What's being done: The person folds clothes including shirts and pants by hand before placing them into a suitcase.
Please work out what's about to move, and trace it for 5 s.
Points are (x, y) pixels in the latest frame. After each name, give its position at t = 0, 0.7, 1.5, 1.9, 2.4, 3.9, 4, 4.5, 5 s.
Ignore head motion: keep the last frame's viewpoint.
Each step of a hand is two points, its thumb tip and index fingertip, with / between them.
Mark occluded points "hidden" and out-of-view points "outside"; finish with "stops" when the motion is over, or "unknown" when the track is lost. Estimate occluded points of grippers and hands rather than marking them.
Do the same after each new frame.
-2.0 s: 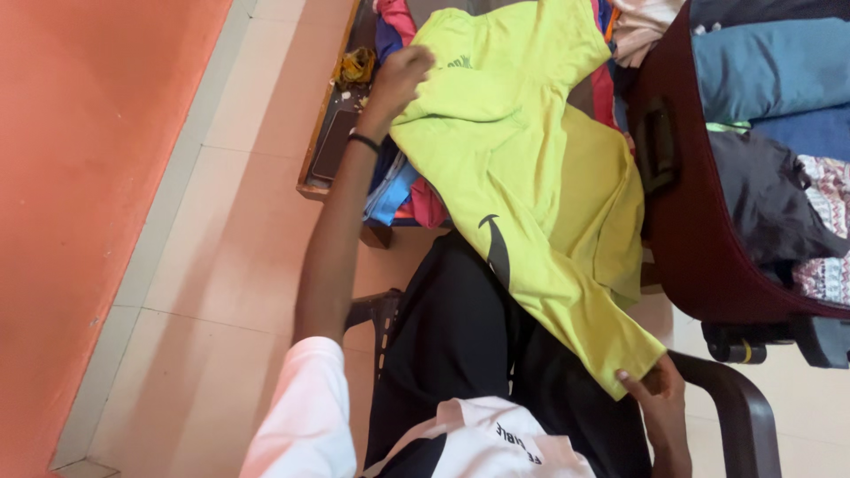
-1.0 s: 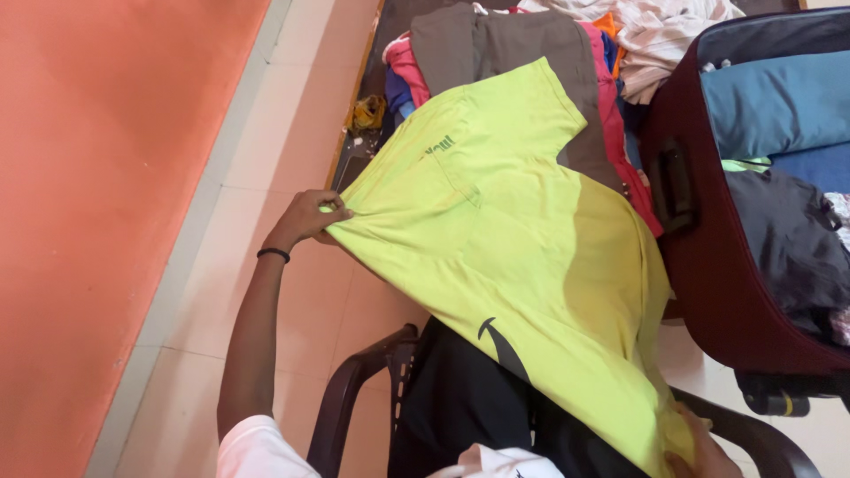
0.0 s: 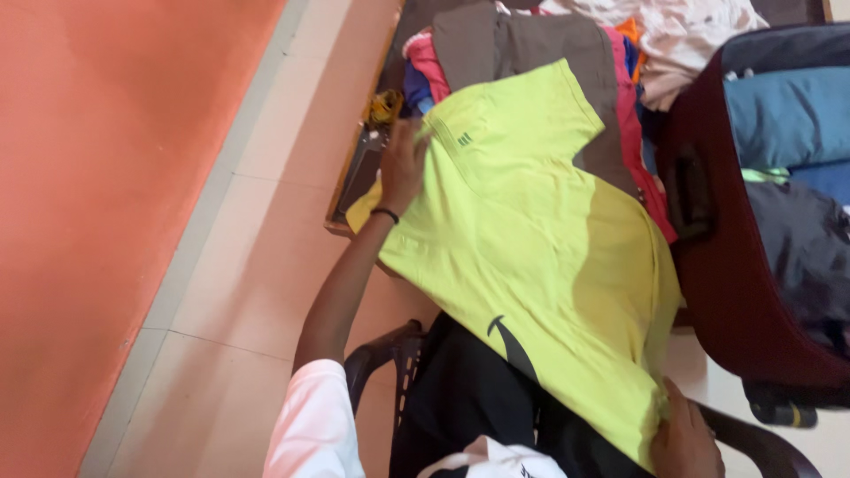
neon yellow-green T-shirt: (525, 239) (527, 256) (526, 252) (526, 253) (527, 257) (529, 255) (529, 256) (527, 256) (522, 253)
left hand: (431, 143)/(424, 133) (452, 182)/(446, 153) (437, 236)/(446, 227) (410, 251)/(421, 235) (398, 250)/(409, 244) (410, 263)/(414, 244) (410, 268)/(416, 248) (509, 185)/(505, 172) (525, 134)/(515, 107)
right hand: (669, 423)/(666, 383) (649, 433)/(652, 389) (647, 422)/(654, 392) (649, 426)/(653, 391) (676, 441)/(672, 394) (664, 425)/(668, 404) (664, 426)/(669, 404) (638, 304)/(669, 279) (640, 310)/(663, 279)

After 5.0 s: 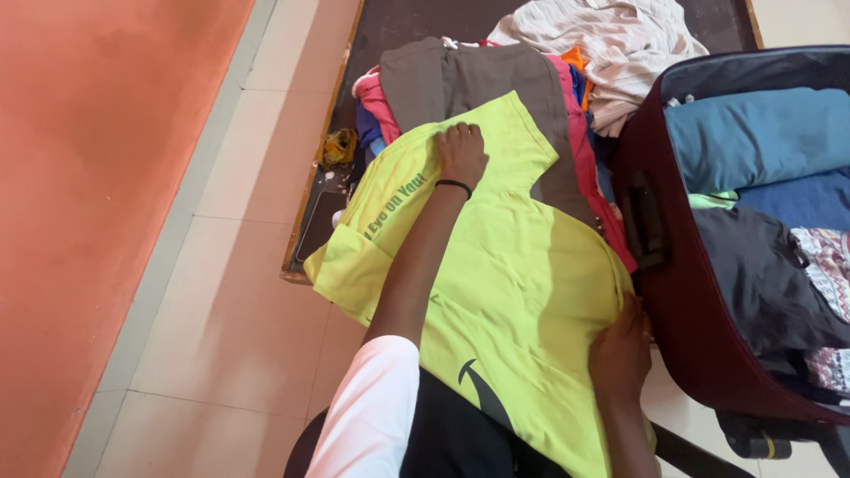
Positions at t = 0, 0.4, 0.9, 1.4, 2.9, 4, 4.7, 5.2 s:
neon yellow-green T-shirt: (489, 276) (490, 280) (490, 304) (479, 317) (486, 343) (481, 332) (478, 328) (475, 328)
left hand: (482, 153)/(469, 126) (463, 145)/(462, 128) (428, 190)/(430, 170) (376, 205)/(372, 191) (339, 293)/(347, 283) (354, 217)/(356, 210) (365, 216)/(361, 205) (374, 219)/(359, 208)
right hand: (609, 329)/(629, 295) (615, 330)/(631, 296) (612, 345)/(613, 324) (656, 378)/(650, 367) (675, 449)/(656, 443) (670, 439)/(674, 445) (651, 453)/(661, 459) outside/(636, 467)

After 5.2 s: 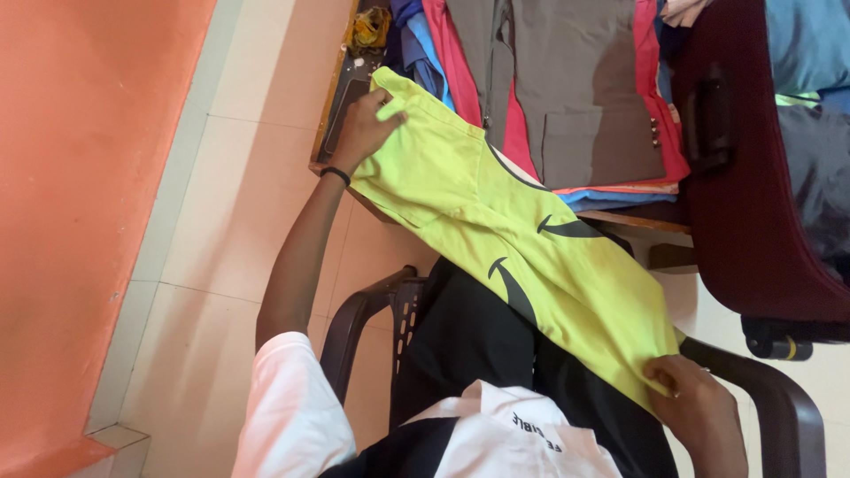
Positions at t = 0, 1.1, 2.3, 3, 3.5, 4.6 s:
neon yellow-green T-shirt: (507, 231) (504, 238) (502, 222) (508, 226) (505, 219) (535, 241)
left hand: (406, 114)/(390, 102) (444, 145)/(436, 111) (558, 173)/(566, 153) (633, 397)/(658, 344) (675, 348)/(679, 328) (688, 377)/(704, 330)
right hand: (649, 381)/(656, 365) (672, 363)/(673, 325) (633, 312)/(656, 298) (675, 352)/(695, 342) (613, 393)/(609, 382) (632, 326)/(649, 303)

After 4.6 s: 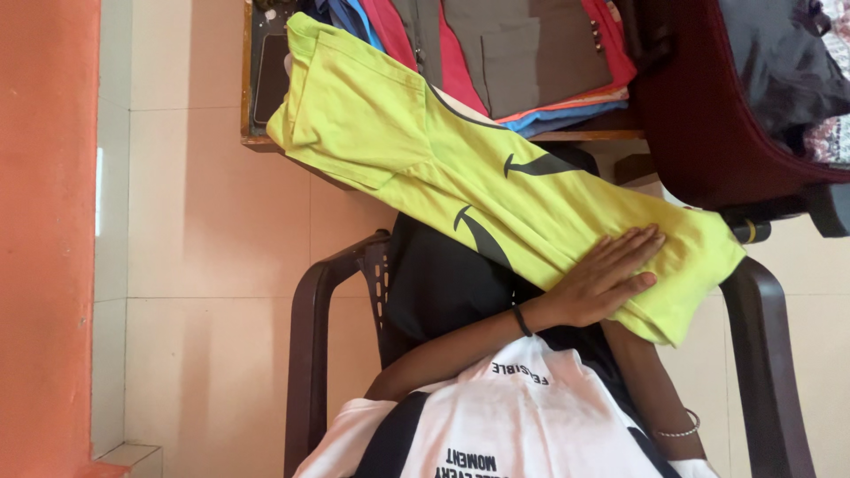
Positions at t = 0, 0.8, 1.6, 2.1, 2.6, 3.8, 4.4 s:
neon yellow-green T-shirt: (485, 179) (449, 159) (446, 160) (445, 157) (442, 165) (468, 181) (454, 179)
left hand: (651, 278)/(662, 230) (543, 221)/(570, 207) (512, 195)/(551, 191) (583, 202)/(574, 154) (587, 232)/(577, 185) (544, 214)/(557, 206) (589, 253)/(557, 189)
right hand: (594, 242)/(609, 217) (541, 231)/(576, 187) (532, 237)/(573, 192) (533, 245)/(567, 198) (606, 248)/(616, 211) (558, 243)/(576, 185) (586, 224)/(603, 197)

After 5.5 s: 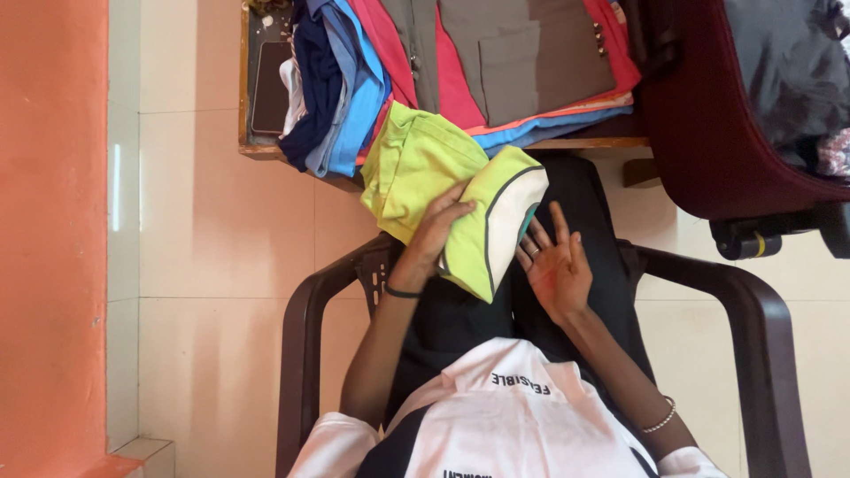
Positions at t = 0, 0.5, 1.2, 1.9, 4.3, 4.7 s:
neon yellow-green T-shirt: (454, 197) (448, 187) (478, 248) (465, 222) hidden outside
left hand: (471, 203)/(479, 181) (511, 261)/(508, 195) (474, 330)/(503, 259) (421, 211)/(419, 191) unknown
right hand: (580, 231)/(552, 200) (604, 238)/(549, 202) (521, 282)/(578, 230) (498, 209)/(515, 194) (534, 185)/(504, 179) (554, 154)/(507, 160)

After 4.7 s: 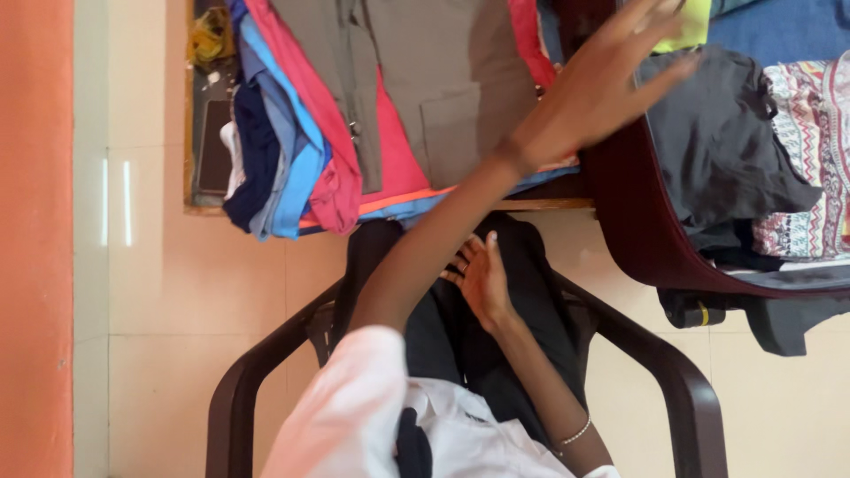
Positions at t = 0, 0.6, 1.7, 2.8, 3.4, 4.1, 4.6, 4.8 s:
gray-brown pants with buttoned cuffs: (425, 80) (425, 80) (430, 76) (438, 111) (376, 127) (407, 135) (420, 143) (414, 159)
left hand: (647, 102)/(647, 66) (451, 223)/(437, 188) (438, 214)/(412, 186) (359, 229)/(345, 207) (304, 266)/(310, 261) (457, 247)/(431, 212) (532, 323)/(542, 303) (504, 375)/(505, 353)
right hand: (496, 233)/(450, 230) (495, 246)/(460, 244) (483, 259)/(447, 254) (502, 257)/(480, 230) (491, 258)/(490, 225) (506, 266)/(470, 233) (490, 271)/(513, 263) (475, 265)/(504, 248)

